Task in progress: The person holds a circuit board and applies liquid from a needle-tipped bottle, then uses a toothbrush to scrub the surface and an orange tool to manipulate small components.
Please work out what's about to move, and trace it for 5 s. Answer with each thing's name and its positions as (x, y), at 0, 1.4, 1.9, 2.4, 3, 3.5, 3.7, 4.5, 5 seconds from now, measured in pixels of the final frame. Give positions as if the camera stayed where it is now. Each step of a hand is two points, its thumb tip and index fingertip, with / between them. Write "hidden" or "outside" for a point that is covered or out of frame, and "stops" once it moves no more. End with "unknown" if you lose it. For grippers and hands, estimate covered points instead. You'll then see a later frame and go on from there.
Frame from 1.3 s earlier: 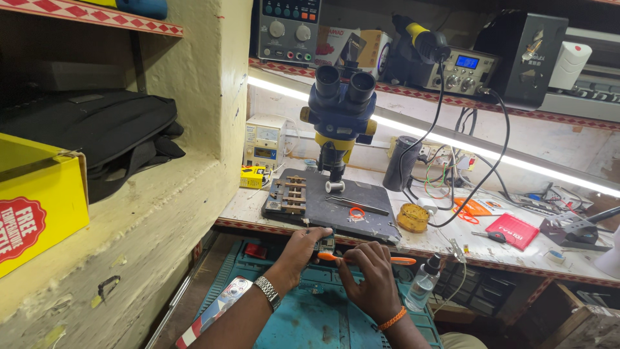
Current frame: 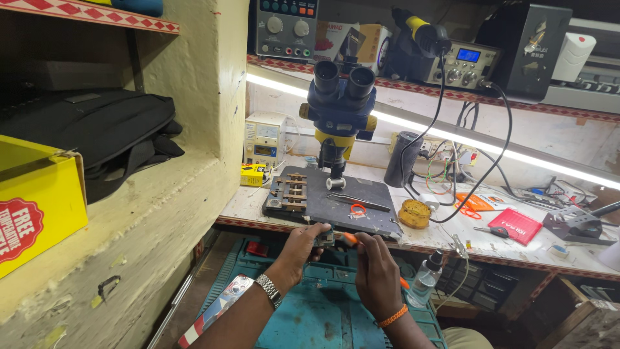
orange toothbrush: (374, 259) (378, 265) (371, 260) (370, 264) (375, 271) (375, 269) (370, 264) stops
right hand: (361, 250)/(357, 237) (362, 246)/(365, 239) (358, 246)/(358, 233) (355, 246)/(355, 238) (348, 253)/(353, 244) (346, 254)/(352, 244) (346, 255)/(351, 238) (340, 259)/(339, 247) (342, 256)/(343, 242)

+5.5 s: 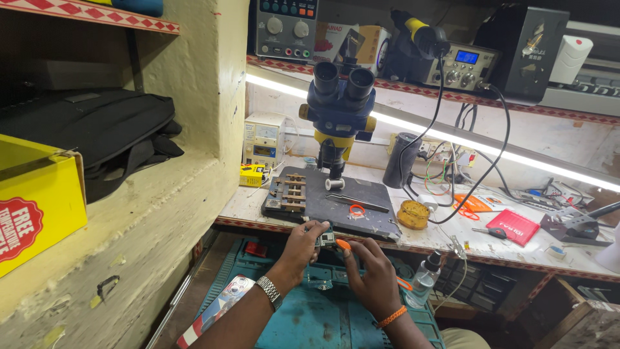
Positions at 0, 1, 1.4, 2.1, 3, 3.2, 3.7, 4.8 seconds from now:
small green circuit board: (326, 239) (328, 240) (329, 238) (337, 249) (331, 253) (335, 260) stops
orange toothbrush: (372, 264) (372, 265) (370, 262) (376, 256) (370, 273) (372, 268) (370, 276) (366, 278)
left hand: (326, 223)/(326, 233) (327, 222)/(329, 233) (320, 219)/(328, 228) (352, 250)/(347, 250) (334, 232)/(330, 260) (339, 240)/(334, 270) (337, 233)/(332, 274) (339, 235)/(333, 269)
right hand: (345, 253)/(347, 244) (349, 252)/(351, 244) (355, 249)/(353, 233) (357, 247)/(353, 248) (347, 265)/(347, 247) (352, 259)/(352, 239) (348, 258)/(353, 240) (343, 261)/(347, 250)

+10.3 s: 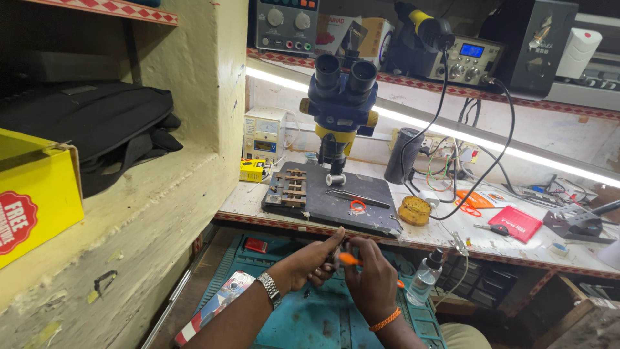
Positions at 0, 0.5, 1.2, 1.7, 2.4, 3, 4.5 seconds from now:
small green circuit board: (336, 256) (333, 249) (330, 245) (323, 226) (316, 220) (331, 231) (322, 237)
orange toothbrush: (370, 270) (367, 264) (360, 270) (356, 281) (353, 271) (365, 267) (362, 268)
left hand: (341, 227)/(331, 261) (337, 225)/(327, 255) (333, 222)/(337, 249) (335, 217)/(320, 232) (326, 211)/(315, 226) (339, 223)/(328, 234) (315, 206)/(340, 243)
right hand: (347, 259)/(352, 242) (353, 246)/(357, 239) (337, 259)/(343, 258) (326, 277)/(335, 276) (335, 259)/(343, 261) (343, 250)/(343, 243) (343, 251)/(345, 242)

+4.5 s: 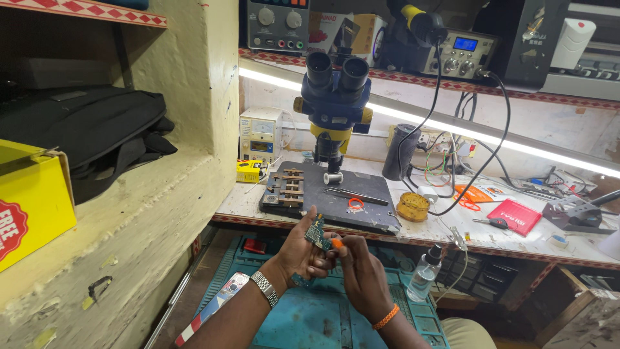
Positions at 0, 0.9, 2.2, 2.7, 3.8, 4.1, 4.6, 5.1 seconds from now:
small green circuit board: (318, 235) (326, 244) (316, 230) (319, 230) (316, 232) (315, 232) (319, 241) (325, 243)
orange toothbrush: (358, 265) (364, 255) (412, 226) (463, 236) (451, 237) (454, 234) (354, 241) (363, 244)
left hand: (310, 204)/(336, 240) (328, 217)/(329, 257) (313, 206)/(333, 225) (317, 207)/(334, 225) (317, 206)/(335, 232) (313, 206)/(332, 234) (319, 212)/(328, 253) (327, 216)/(327, 251)
right hand: (338, 248)/(340, 240) (335, 256)/(336, 247) (399, 211)/(402, 200) (442, 226)/(433, 226) (429, 240)/(422, 240) (428, 240)/(424, 240) (336, 240)/(330, 229) (344, 243)/(336, 235)

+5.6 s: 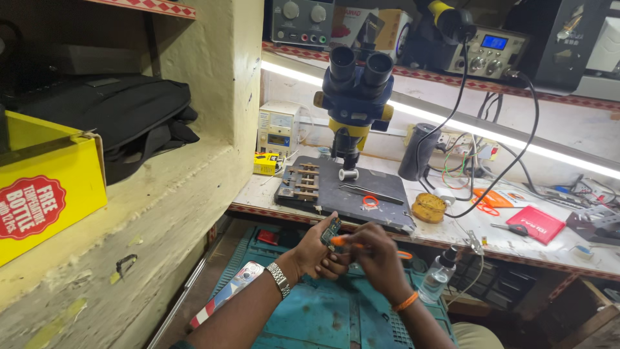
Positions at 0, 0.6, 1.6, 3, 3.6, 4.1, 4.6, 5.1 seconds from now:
orange toothbrush: (371, 248) (376, 246) (373, 250) (388, 247) (386, 250) (391, 255) (384, 255) (389, 254)
left hand: (333, 211)/(335, 250) (343, 217)/(344, 252) (339, 214)/(344, 251) (341, 213)/(346, 249) (341, 212)/(347, 247) (331, 204)/(369, 235) (329, 200)/(352, 235) (325, 199)/(357, 231)
right hand: (349, 250)/(343, 241) (355, 244)/(356, 240) (354, 251)/(356, 246) (372, 224)/(376, 228) (371, 232)/(373, 216) (369, 234)/(371, 210) (358, 241)/(357, 218) (362, 238)/(361, 215)

